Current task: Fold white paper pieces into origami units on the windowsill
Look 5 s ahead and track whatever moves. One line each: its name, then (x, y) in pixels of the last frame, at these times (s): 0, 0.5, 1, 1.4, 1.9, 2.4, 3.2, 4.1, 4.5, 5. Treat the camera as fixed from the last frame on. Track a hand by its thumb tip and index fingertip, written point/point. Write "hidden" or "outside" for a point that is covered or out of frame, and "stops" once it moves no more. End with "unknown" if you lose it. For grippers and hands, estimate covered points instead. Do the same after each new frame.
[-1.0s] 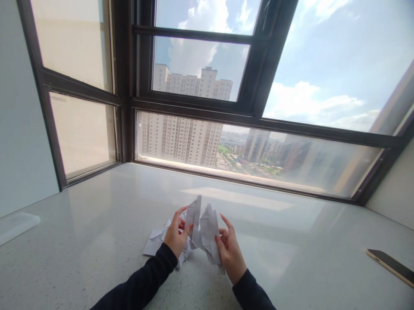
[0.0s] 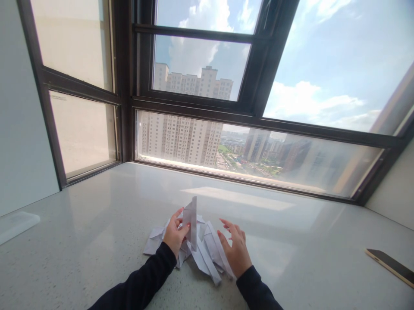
folded white paper boats: (191, 221) (174, 206) (203, 228) (205, 228) (203, 228) (185, 212) (206, 238) (206, 237) (205, 234) (202, 227)
left hand: (192, 223)/(183, 210) (172, 205)/(171, 209) (208, 239)/(198, 225) (206, 236)/(199, 225) (203, 233)/(197, 225) (188, 217)/(182, 213) (211, 244)/(208, 233) (212, 248)/(211, 236) (210, 242)/(209, 236) (205, 233)/(203, 229)
right hand: (219, 233)/(219, 223) (211, 236)/(212, 245) (212, 237)/(209, 231) (213, 236)/(211, 228) (213, 235)/(211, 233) (207, 247)/(213, 234) (215, 241)/(207, 230) (215, 239)/(207, 227) (213, 239)/(209, 225) (214, 235)/(211, 230)

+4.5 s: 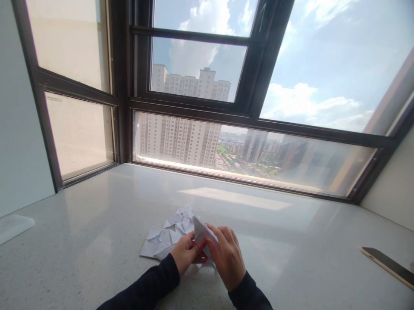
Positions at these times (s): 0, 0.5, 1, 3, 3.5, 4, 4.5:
folded white paper boats: (203, 235) (200, 228) (200, 242) hidden (238, 213) stops
left hand: (208, 243)/(206, 237) (202, 234)/(201, 230) (199, 246)/(196, 239) (192, 243)/(196, 233) (192, 243)/(196, 233) (192, 244)/(197, 235) (193, 245)/(199, 236)
right hand: (211, 240)/(207, 226) (211, 236)/(209, 231) (209, 243)/(205, 241) unknown

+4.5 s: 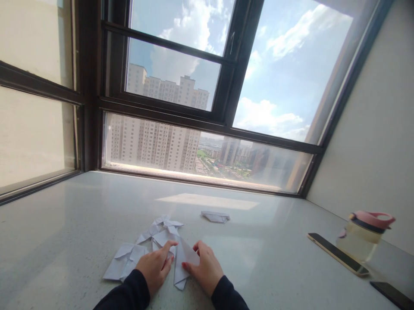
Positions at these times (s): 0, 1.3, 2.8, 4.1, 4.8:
triangular folded white papers: (185, 259) (196, 237) (186, 240) (178, 247) (186, 240)
left hand: (170, 257)/(177, 246) (162, 243)/(171, 229) (168, 237)/(166, 223) (168, 234)/(168, 234) (168, 234)/(174, 235)
right hand: (187, 263)/(192, 255) (199, 236)/(199, 235) (196, 239)/(194, 243) (186, 249)/(184, 239) (197, 239)/(195, 240)

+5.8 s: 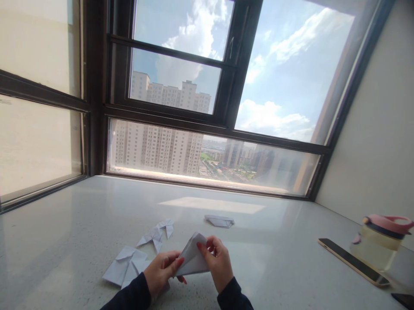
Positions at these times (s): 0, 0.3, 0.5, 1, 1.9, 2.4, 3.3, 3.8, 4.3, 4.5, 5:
triangular folded white papers: (193, 256) (193, 255) (192, 247) (191, 250) (189, 247) (185, 250) (184, 258) (192, 242) (191, 244) (190, 246) (188, 247)
left hand: (186, 261)/(194, 264) (186, 261)/(193, 257) (183, 256)/(188, 247) (181, 252)/(189, 253) (182, 255)/(176, 232) (180, 256)/(171, 227) (181, 254)/(180, 236) (177, 249)/(174, 226) (179, 253)/(185, 240) (180, 250)/(188, 247) (178, 246)/(183, 250)
right hand: (200, 244)/(201, 249) (199, 246)/(202, 244) (199, 244)/(204, 237) (196, 245)/(201, 250) (199, 243)/(203, 238) (197, 246)/(199, 249) (197, 249)/(199, 250) (208, 238)/(209, 230) (205, 240)/(205, 240) (204, 241)/(203, 241) (203, 244)/(200, 238)

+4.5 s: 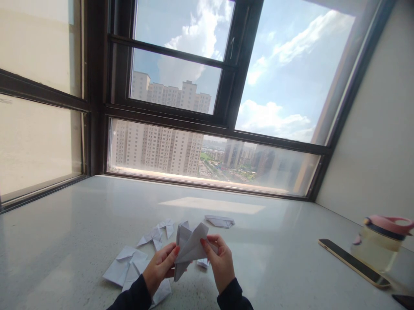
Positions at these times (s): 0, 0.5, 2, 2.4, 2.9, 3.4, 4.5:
triangular folded white papers: (190, 246) (188, 247) (188, 249) (191, 249) (193, 243) (193, 245) (226, 231)
left hand: (180, 250)/(188, 247) (178, 246)/(183, 250) (183, 261)/(187, 242) (186, 261)/(190, 261) (187, 260)/(187, 271) (182, 252)/(182, 264) (184, 267)/(186, 247)
right hand: (204, 241)/(203, 242) (203, 244)/(200, 238) (188, 256)/(186, 256) (187, 255)/(188, 262) (193, 248)/(194, 254) (199, 248)/(204, 253) (234, 231)/(235, 241)

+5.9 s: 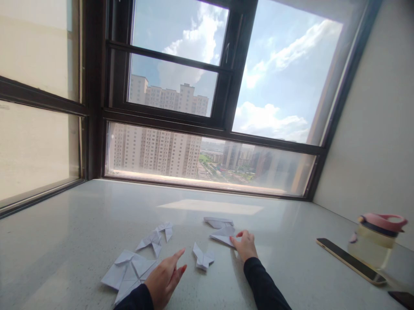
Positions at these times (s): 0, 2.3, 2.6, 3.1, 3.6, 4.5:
white origami star: (203, 257) (203, 257) (203, 257) (191, 256) (191, 254) (191, 248)
white origami star: (151, 241) (151, 241) (151, 241) (152, 240) (158, 234) (183, 243)
left hand: (184, 270)/(186, 253) (211, 299)/(221, 293) (167, 253)/(176, 236) (153, 247)/(154, 226) (163, 232)/(165, 235) (184, 261)/(182, 244)

